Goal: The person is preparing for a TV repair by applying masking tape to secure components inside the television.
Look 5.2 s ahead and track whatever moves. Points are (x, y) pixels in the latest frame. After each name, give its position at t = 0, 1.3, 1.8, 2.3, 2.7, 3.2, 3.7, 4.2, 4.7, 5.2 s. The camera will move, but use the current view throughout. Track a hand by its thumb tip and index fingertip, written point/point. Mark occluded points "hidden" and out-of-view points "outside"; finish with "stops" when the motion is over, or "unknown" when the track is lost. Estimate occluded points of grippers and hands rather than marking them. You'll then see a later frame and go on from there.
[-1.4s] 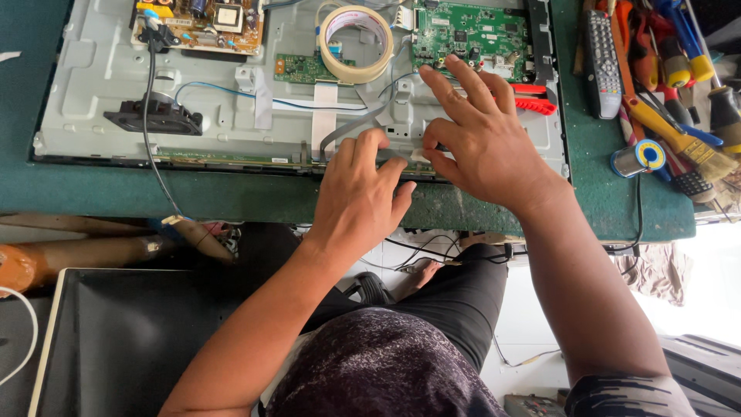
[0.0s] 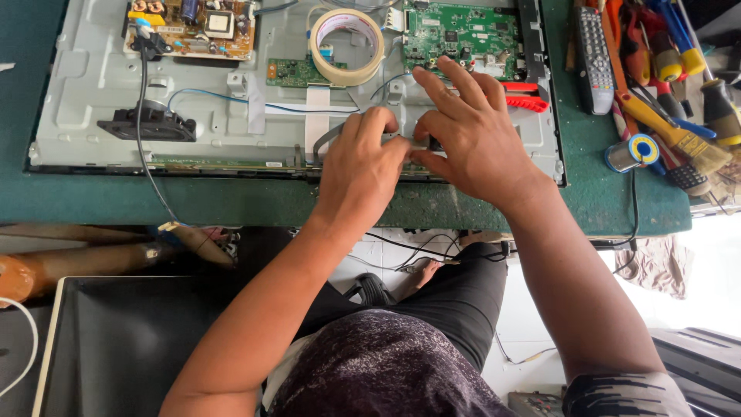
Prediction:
left hand: (395, 155)/(395, 162) (398, 155)/(391, 160) (395, 159)/(388, 165) (394, 160)/(386, 171) (396, 184)/(391, 178) (403, 192)/(396, 181) (253, 278)/(254, 269) (137, 217)/(136, 209) (293, 159)/(291, 152) (339, 85)/(348, 76)
right hand: (410, 159)/(427, 141) (418, 152)/(427, 157) (474, 130)/(472, 130) (560, 185)/(566, 182) (563, 186)/(571, 182) (564, 187)/(571, 183) (570, 187)/(570, 188) (576, 188)/(573, 182) (570, 188)/(571, 184) (572, 187)/(569, 192)

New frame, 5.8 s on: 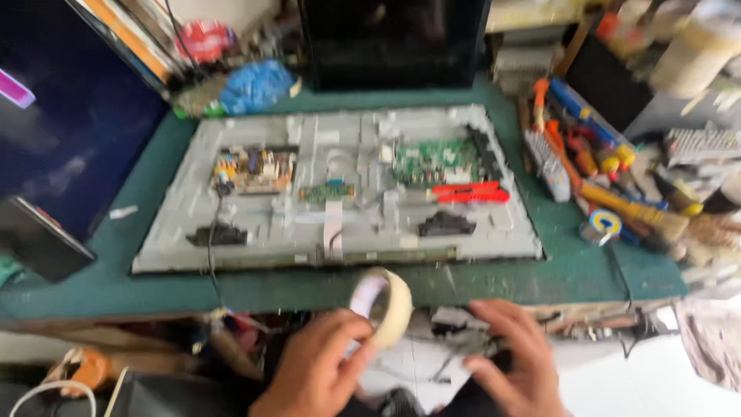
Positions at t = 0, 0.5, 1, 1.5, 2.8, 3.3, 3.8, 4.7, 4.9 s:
masking tape roll: (381, 308) (394, 393) (408, 407) (419, 399) (347, 364) (371, 351) (370, 351) (365, 313) (385, 204)
red utility knife: (468, 192) (468, 192) (468, 192) (468, 192) (493, 172) (465, 328) (418, 337) (560, 295) (605, 270)
left hand: (372, 351)/(368, 343) outside outside (420, 415)/(426, 408) (358, 373)/(356, 341) (378, 356)/(372, 329) (383, 357)/(375, 328) (374, 335)/(368, 293) (389, 226)/(398, 187)
right hand: (475, 367)/(479, 318) (424, 413)/(430, 401) (432, 410)/(437, 412) (437, 394)/(437, 400) (500, 198)/(501, 175) (465, 354)/(465, 317) (436, 347)/(414, 338) (553, 317)/(552, 290) (601, 278)/(613, 263)

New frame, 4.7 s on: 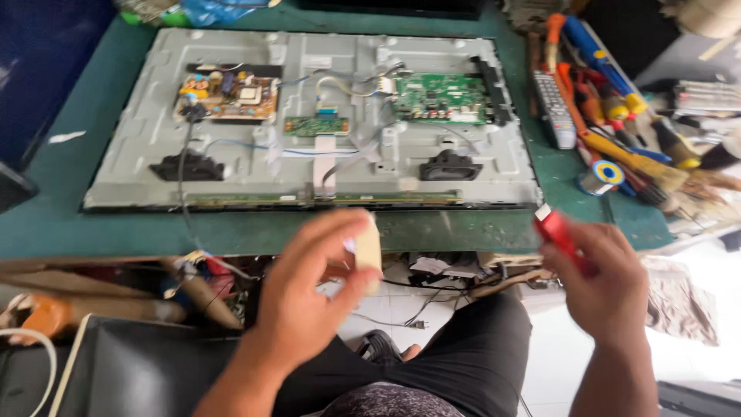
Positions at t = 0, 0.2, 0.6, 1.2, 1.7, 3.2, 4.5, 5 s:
masking tape roll: (364, 249) (385, 129) (401, 98) (379, 101) stops
red utility knife: (560, 235) (602, 212) (566, 183) stops
small piece of masking tape: hidden hidden hidden (369, 144) (258, 167) (307, 169) (308, 172) hidden
left hand: (374, 272)/(369, 227) (391, 155)/(406, 107) (404, 125)/(420, 88) (352, 185)/(353, 113) (234, 213)/(212, 143) (284, 230)/(285, 226) stops
right hand: (551, 256)/(553, 230) (598, 220)/(611, 205) (560, 207)/(581, 185) (441, 188)/(442, 168) (283, 168)/(285, 159) (301, 187)/(302, 181) (311, 187)/(311, 181) (313, 189)/(312, 184)

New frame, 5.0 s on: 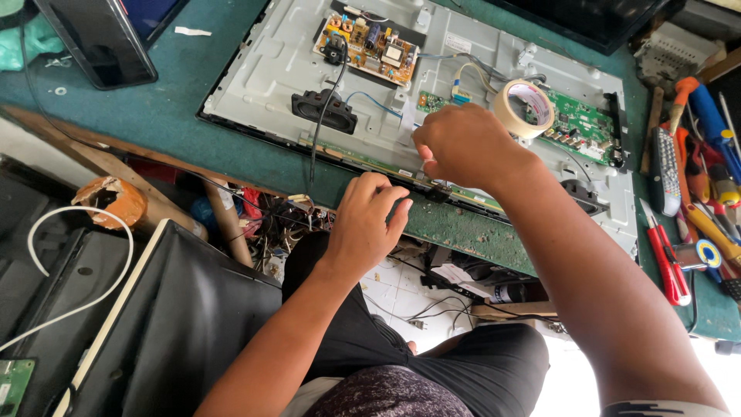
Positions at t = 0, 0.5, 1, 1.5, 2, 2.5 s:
left hand: (407, 205)/(406, 201) (409, 202)/(410, 198) (415, 167)/(429, 167) (432, 165)/(420, 173) (428, 160)/(418, 172) (477, 219)/(479, 207)
right hand: (433, 171)/(434, 166) (443, 144)/(448, 126) (546, 214)/(553, 215) (581, 237)/(587, 236) (533, 207)/(544, 206) (667, 241)/(665, 244)

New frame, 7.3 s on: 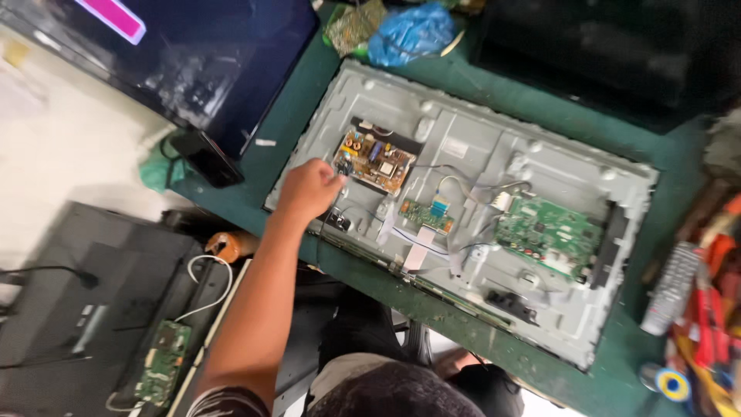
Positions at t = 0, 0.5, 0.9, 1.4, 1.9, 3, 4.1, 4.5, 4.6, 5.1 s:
black power cord: (321, 232) (310, 250) (308, 249) (300, 245) (301, 250) (305, 249) (430, 380) (426, 389) (412, 386) (393, 408)
left hand: (346, 188)/(332, 185) (339, 169)/(335, 161) (340, 173)/(335, 163) (341, 175)/(335, 171) (337, 170)/(335, 168) (344, 175)/(331, 158) (487, 406)/outside (436, 371)/(407, 377) (413, 332)/(381, 345) (346, 268)/(326, 275)

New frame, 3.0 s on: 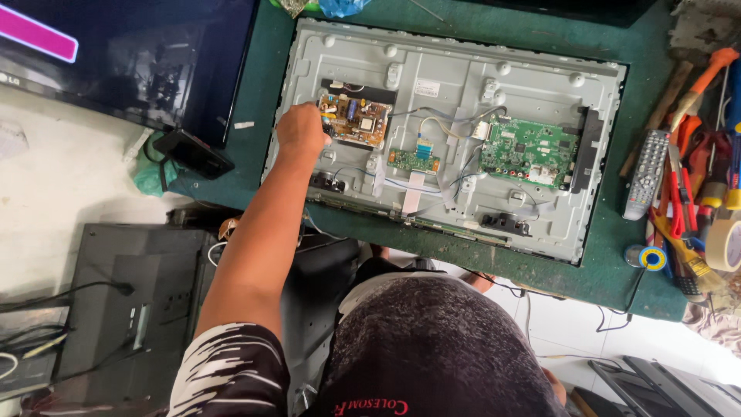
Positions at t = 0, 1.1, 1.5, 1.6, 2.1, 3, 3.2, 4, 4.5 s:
black power cord: (310, 220) (444, 306) (442, 313) (430, 313) (417, 333) (315, 255) (330, 245) hidden hidden
opened TV panel: (442, 141) (442, 141) (442, 141) (442, 141) (442, 141) (442, 141) (442, 141) (422, 142) (411, 147)
left hand: (329, 144)/(313, 130) (491, 314)/(467, 328) (443, 295)/(421, 305) (419, 269)/(395, 285) (351, 229)/(335, 239) (362, 258)/(357, 254) (343, 260)/(345, 256) (249, 191)/(245, 174) (247, 192)/(255, 180)
right hand: (537, 384)/(536, 369) (497, 328)/(489, 313) (448, 342)/(439, 329) (441, 339)/(434, 324) outside unknown

